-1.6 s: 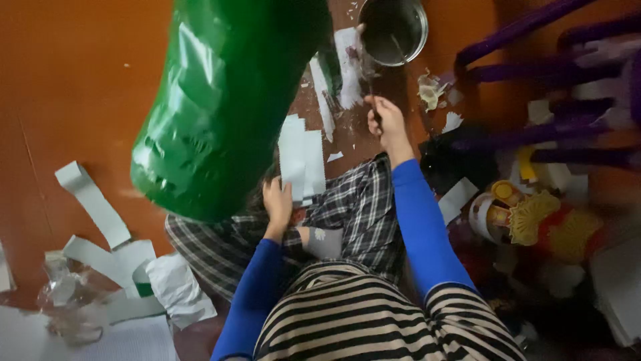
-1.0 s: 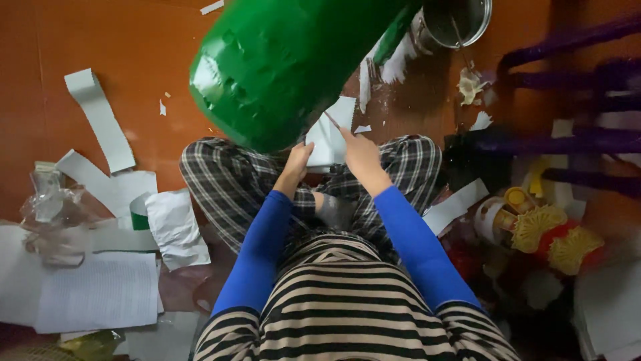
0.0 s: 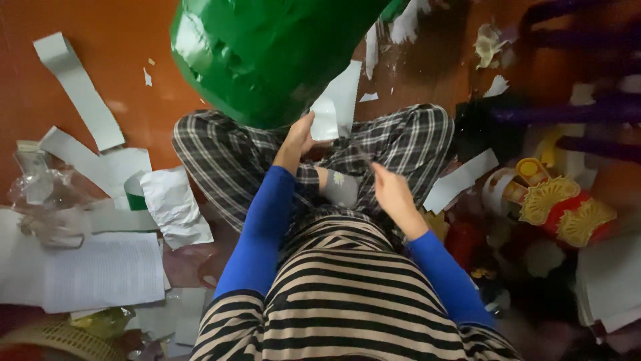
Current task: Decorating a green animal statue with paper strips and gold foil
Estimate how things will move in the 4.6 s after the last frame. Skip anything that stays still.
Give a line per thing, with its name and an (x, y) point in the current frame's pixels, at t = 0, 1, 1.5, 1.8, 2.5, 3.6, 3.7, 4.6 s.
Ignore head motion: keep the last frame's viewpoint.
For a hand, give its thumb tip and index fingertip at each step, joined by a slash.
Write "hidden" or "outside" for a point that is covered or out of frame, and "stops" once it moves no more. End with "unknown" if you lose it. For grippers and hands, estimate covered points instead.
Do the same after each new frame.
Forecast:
thin glue stick applicator: (361, 153) (364, 87) (436, 54) (507, 22) stops
green paper strip with white back: (330, 105) (325, 99) (378, 97) (425, 38) hidden hidden hidden hidden
left hand: (315, 109)/(316, 114) (314, 138)/(320, 127) (360, 110)/(370, 98) (411, 23)/(419, 10) unknown
right hand: (378, 179)/(370, 166) (367, 105)/(366, 87) (438, 50)/(453, 9) (428, 101)/(422, 71) unknown

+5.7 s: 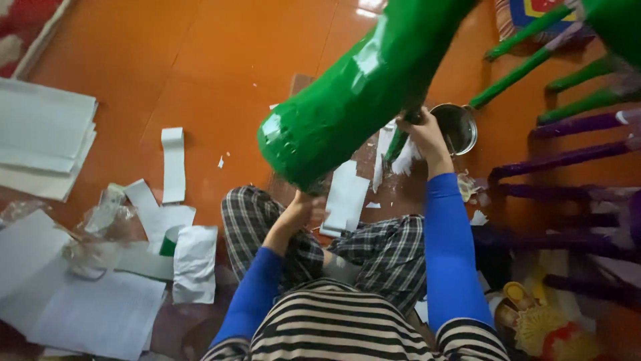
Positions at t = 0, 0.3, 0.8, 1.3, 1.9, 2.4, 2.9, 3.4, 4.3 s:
green horse statue: (366, 85) (393, 74) (412, 98) (419, 104) (426, 120) stops
thin glue stick applicator: (460, 164) (460, 164) (460, 164) (460, 164) hidden hidden (451, 247) (340, 195) (342, 241)
green paper strip with white back: (342, 195) (342, 195) (342, 195) (342, 195) (342, 195) (347, 183) (353, 171) (332, 202) (336, 187)
left hand: (313, 203)/(301, 180) (317, 155)/(298, 137) (348, 184)/(338, 166) (328, 165)/(320, 143) (338, 223)/(324, 211) (329, 215)/(325, 216) (353, 186)/(349, 178) (336, 215)/(333, 212) (352, 226)/(343, 203)
right hand: (393, 120)/(402, 111) (399, 131)/(398, 134) (399, 158)/(422, 138) (386, 176)/(399, 174) (452, 170)/(454, 166) (434, 194)/(438, 185) (456, 233)/(444, 242) (354, 206)/(359, 204) (366, 272)/(361, 264)

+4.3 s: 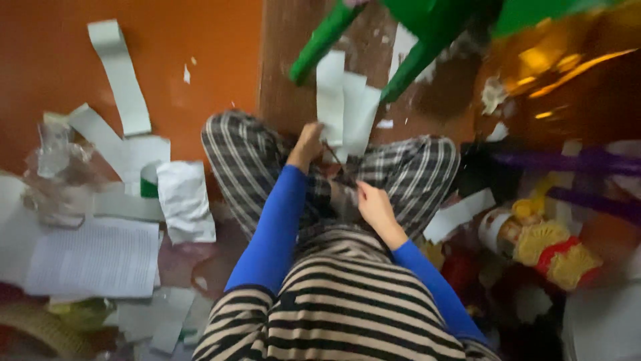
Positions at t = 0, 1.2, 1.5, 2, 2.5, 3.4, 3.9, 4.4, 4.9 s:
thin glue stick applicator: (337, 161) (368, 120) (489, 83) (520, 129) stops
green paper strip with white back: (330, 97) (373, 116) (457, 181) outside hidden hidden hidden hidden hidden
left hand: (346, 141)/(336, 114) (325, 130)/(325, 122) (344, 109)/(344, 101) (389, 122)/(387, 116) (334, 139)/(341, 124) unknown
right hand: (362, 190)/(357, 182) (376, 144)/(376, 136) (474, 111)/(479, 102) (397, 138)/(400, 126) outside unknown

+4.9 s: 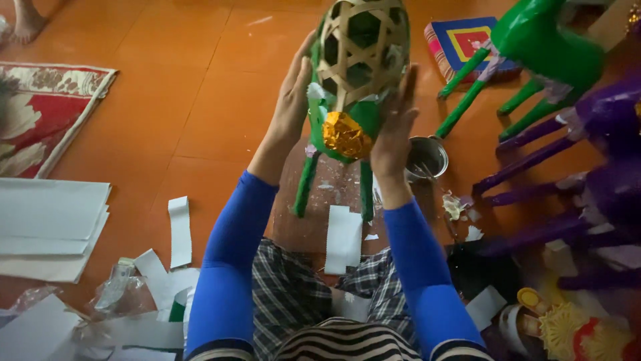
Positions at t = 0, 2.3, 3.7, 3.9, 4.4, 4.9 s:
thin glue stick applicator: (439, 196) (439, 196) (424, 185) (428, 255) (325, 230) (331, 273)
green paper strip with white back: (340, 239) (348, 244) hidden (334, 233) (326, 243) (326, 235)
left hand: (310, 63)/(314, 37) (316, 248)/(312, 247) (345, 224)/(333, 204) (336, 243)/(330, 234) (337, 259)/(333, 257) (334, 257)/(334, 261)
right hand: (413, 103)/(414, 66) (361, 252)/(365, 235) (427, 217)/(418, 213) (436, 257)/(427, 249) (350, 249)/(347, 243) (366, 308)/(359, 296)

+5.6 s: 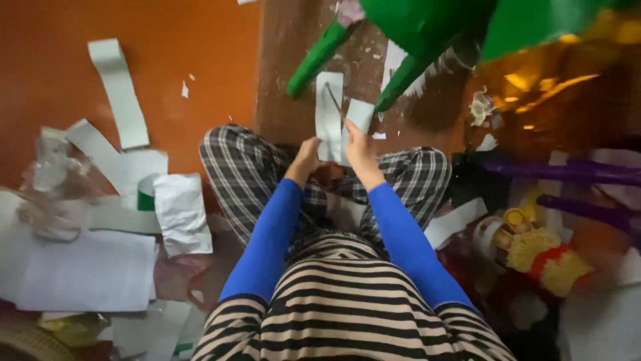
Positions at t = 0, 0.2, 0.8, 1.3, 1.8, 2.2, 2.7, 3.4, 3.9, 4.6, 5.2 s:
thin glue stick applicator: (335, 104) (334, 97) (360, 102) (462, 96) (503, 110) (503, 110) (503, 110) (503, 110) (503, 110) hidden hidden
green paper strip with white back: (329, 115) (330, 117) (329, 111) (341, 116) (352, 121) (369, 135) (511, 137) hidden hidden hidden outside
left hand: (345, 159)/(332, 126) (342, 161)/(333, 137) (339, 145)/(328, 128) (352, 150)/(340, 122) (341, 122)/(344, 114) (353, 132)/(350, 110) (337, 117)/(348, 118) unknown
right hand: (352, 135)/(344, 120) (347, 129)/(340, 113) (370, 143)/(366, 121) (449, 134)/(455, 119) (362, 145)/(366, 125) (417, 151)/(413, 147) outside unknown

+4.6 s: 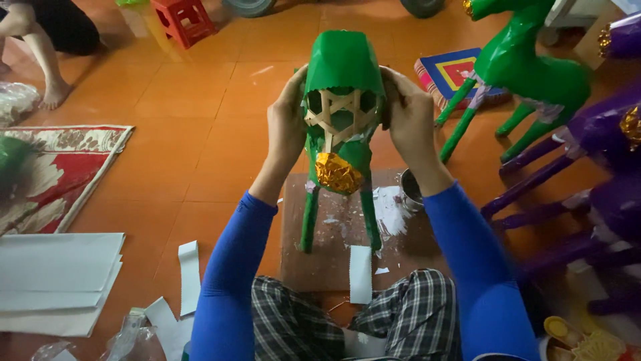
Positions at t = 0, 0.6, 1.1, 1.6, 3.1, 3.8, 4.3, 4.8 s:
thin glue stick applicator: hidden hidden hidden hidden (400, 199) (399, 228) (408, 265) (313, 247)
short paper strip with white back: (361, 274) (361, 274) (357, 268) (352, 268) (327, 291) (327, 285) (333, 267) (323, 266)
left hand: (307, 89)/(308, 67) (309, 111)/(314, 88) (320, 267)/(322, 264) (328, 282)/(333, 284) (329, 294)/(328, 294) (328, 288)/(332, 268) (338, 277)/(330, 261) (329, 278)/(321, 267)
right hand: (385, 79)/(371, 69) (385, 121)/(399, 97) (356, 285)/(356, 274) (351, 287)/(352, 286) (423, 208)/(419, 201) (416, 232)/(412, 233) (431, 283)/(423, 284) (348, 272)/(343, 265)

